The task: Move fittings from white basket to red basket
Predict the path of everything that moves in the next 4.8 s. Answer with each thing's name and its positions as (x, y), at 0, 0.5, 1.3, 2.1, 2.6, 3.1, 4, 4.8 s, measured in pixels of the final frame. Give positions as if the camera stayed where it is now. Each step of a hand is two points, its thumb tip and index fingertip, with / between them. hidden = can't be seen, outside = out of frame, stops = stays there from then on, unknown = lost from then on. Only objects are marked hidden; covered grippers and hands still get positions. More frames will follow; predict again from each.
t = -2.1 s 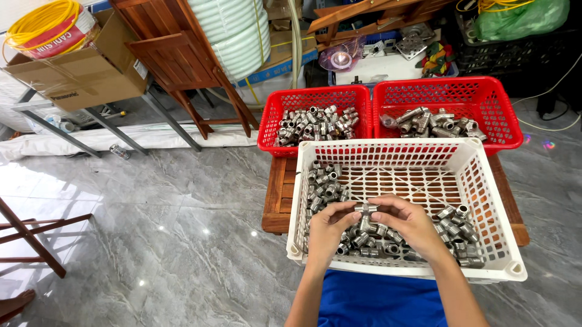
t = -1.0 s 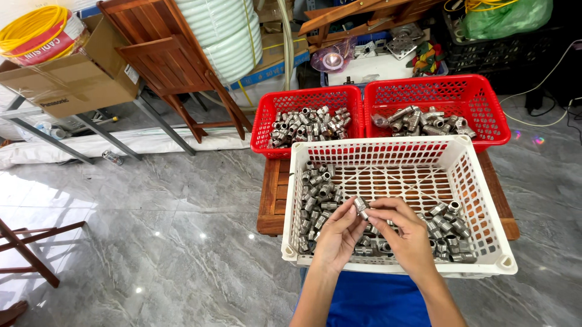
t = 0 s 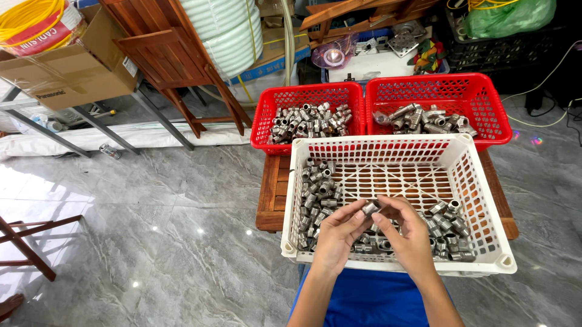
straight steel hex nipple: (370, 208) (369, 211) (372, 210) (366, 213) (365, 220) (369, 214) (367, 212) (317, 108)
left hand: (363, 214)/(364, 202) (367, 219)/(364, 209) (364, 220)/(364, 205) (356, 215)/(362, 205) (358, 220)/(363, 207) (365, 226)/(365, 205) (363, 213)/(362, 196) (321, 110)/(316, 101)
right hand: (375, 217)/(376, 197) (381, 213)/(374, 204) (381, 216)/(377, 198) (369, 230)/(369, 216) (369, 232)/(370, 206) (371, 233)/(373, 206) (370, 224)/(374, 209) (398, 221)/(396, 213)

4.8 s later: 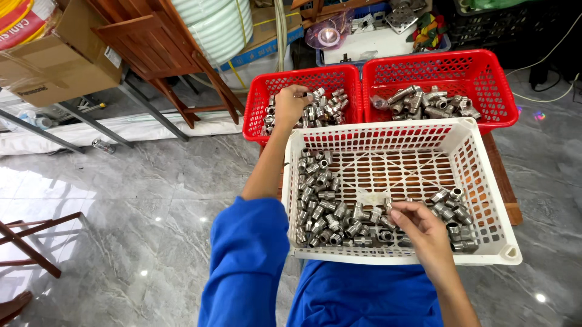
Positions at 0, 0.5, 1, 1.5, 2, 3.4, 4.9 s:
steel tee fitting: (360, 214) (360, 214) (354, 212) (361, 188) (360, 196) (361, 188) (371, 198)
left hand: (312, 98)/(307, 88) (299, 94)/(296, 86) (321, 205)/(323, 194) (350, 206)/(346, 192) (346, 200)/(347, 196) (346, 185)/(347, 172) (366, 216)/(360, 206)
right hand: (394, 214)/(392, 205) (375, 214)/(373, 204) (353, 219)/(355, 208) (370, 181)/(367, 170) (373, 189)/(364, 181) (375, 207)/(377, 189) (381, 192)/(372, 181)

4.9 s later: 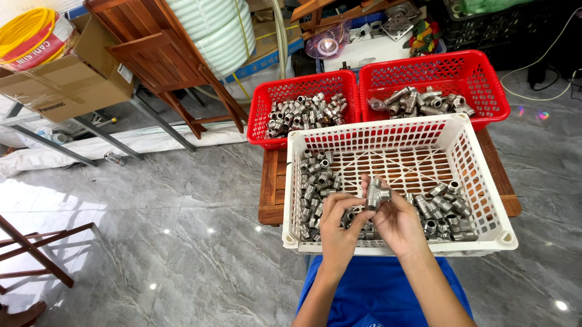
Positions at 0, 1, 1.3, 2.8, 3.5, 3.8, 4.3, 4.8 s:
steel tee fitting: (376, 193) (373, 196) (369, 197) (365, 200) (451, 91) (431, 84) stops
left hand: (371, 209)/(364, 199) (365, 212)/(369, 199) (366, 212)/(368, 195) (353, 196)/(360, 180) (336, 226)/(340, 217) (337, 223)/(342, 214) (340, 218)/(345, 208) (340, 217)/(346, 208)
right hand: (385, 188)/(376, 178) (382, 187)/(367, 174) (375, 192)/(366, 178) (371, 211)/(374, 197) (446, 102)/(453, 97) (440, 93)/(446, 85) (406, 195)/(408, 192) (410, 195)/(413, 194)

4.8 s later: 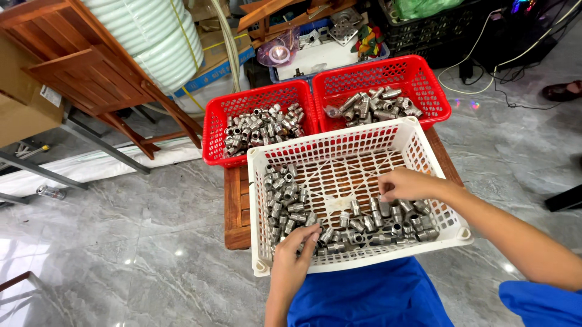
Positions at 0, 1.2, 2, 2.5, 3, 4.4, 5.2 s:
steel tee fitting: (385, 206) (328, 187) (331, 185) (331, 188) (331, 182) (324, 192) (334, 185)
left hand: (317, 237)/(321, 225) (316, 187)/(316, 182) (324, 194)/(319, 180) (325, 197)/(320, 183) (320, 188)/(316, 173) (315, 188)/(320, 174) (324, 191)/(324, 181)
right hand: (381, 200)/(383, 199) (343, 182)/(338, 176) (344, 190)/(342, 177) (341, 193)/(340, 180) (338, 194)/(342, 179) (337, 206)/(331, 200) (350, 185)/(343, 182)

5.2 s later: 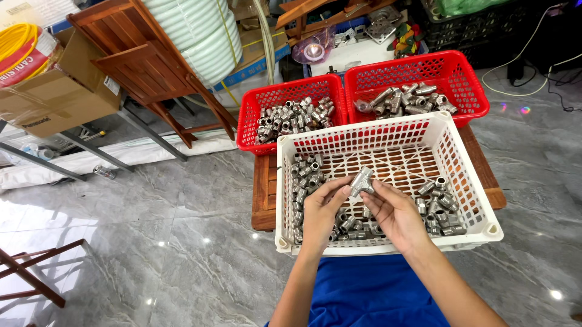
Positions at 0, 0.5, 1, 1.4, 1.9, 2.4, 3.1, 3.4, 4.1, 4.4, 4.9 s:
steel tee fitting: (362, 183) (360, 185) (358, 197) (358, 198) (379, 105) (375, 116) hidden hidden hidden hidden hidden
straight steel hex nipple: hidden hidden hidden hidden hidden hidden (329, 212) (331, 213) (341, 200) (342, 201) (343, 205)
left hand: (350, 187)/(351, 177) (347, 188)/(350, 181) (350, 191)/(350, 177) (351, 195)/(348, 180) (333, 235)/(334, 223) (320, 233)/(323, 225) (299, 219)/(304, 211) (303, 217)/(307, 209) (335, 205)/(333, 195) (335, 207)/(333, 196) (335, 199)/(347, 188)
right hand: (379, 184)/(371, 181) (374, 189)/(372, 181) (368, 201)/(367, 186) (367, 202)/(365, 189) (383, 103)/(385, 94) (380, 116)/(376, 116) (323, 220)/(338, 216) (328, 219)/(330, 209) (349, 206)/(343, 189) (349, 210)/(345, 194) (345, 216)/(344, 196)

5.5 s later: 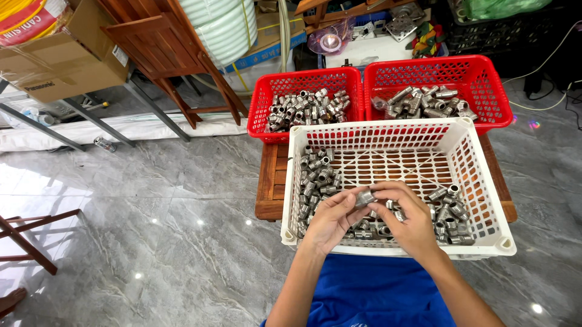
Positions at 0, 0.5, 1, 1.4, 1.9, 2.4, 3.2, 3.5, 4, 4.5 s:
straight steel hex nipple: (365, 198) (364, 196) (363, 201) (370, 202) (368, 204) (366, 202) (338, 105) (332, 106) hidden hidden
small steel threaded fitting: hidden hidden hidden hidden hidden hidden hidden hidden (318, 175) (336, 172)
left hand: (355, 198)/(364, 188) (356, 197)/(361, 185) (355, 198)/(360, 186) (359, 202)/(359, 193) (356, 201)/(358, 206) (356, 200)/(356, 205) (330, 220)/(330, 219) (329, 218)/(329, 218) (325, 216)/(325, 216) (331, 195)/(328, 183)
right hand: (372, 206)/(372, 197) (368, 212)/(373, 197) (368, 212)/(369, 208) (383, 207)/(381, 202) (381, 201)/(374, 203) (381, 195)/(368, 198) (343, 106)/(345, 106) (331, 100)/(333, 97) (321, 185)/(318, 174) (347, 173)/(342, 165)

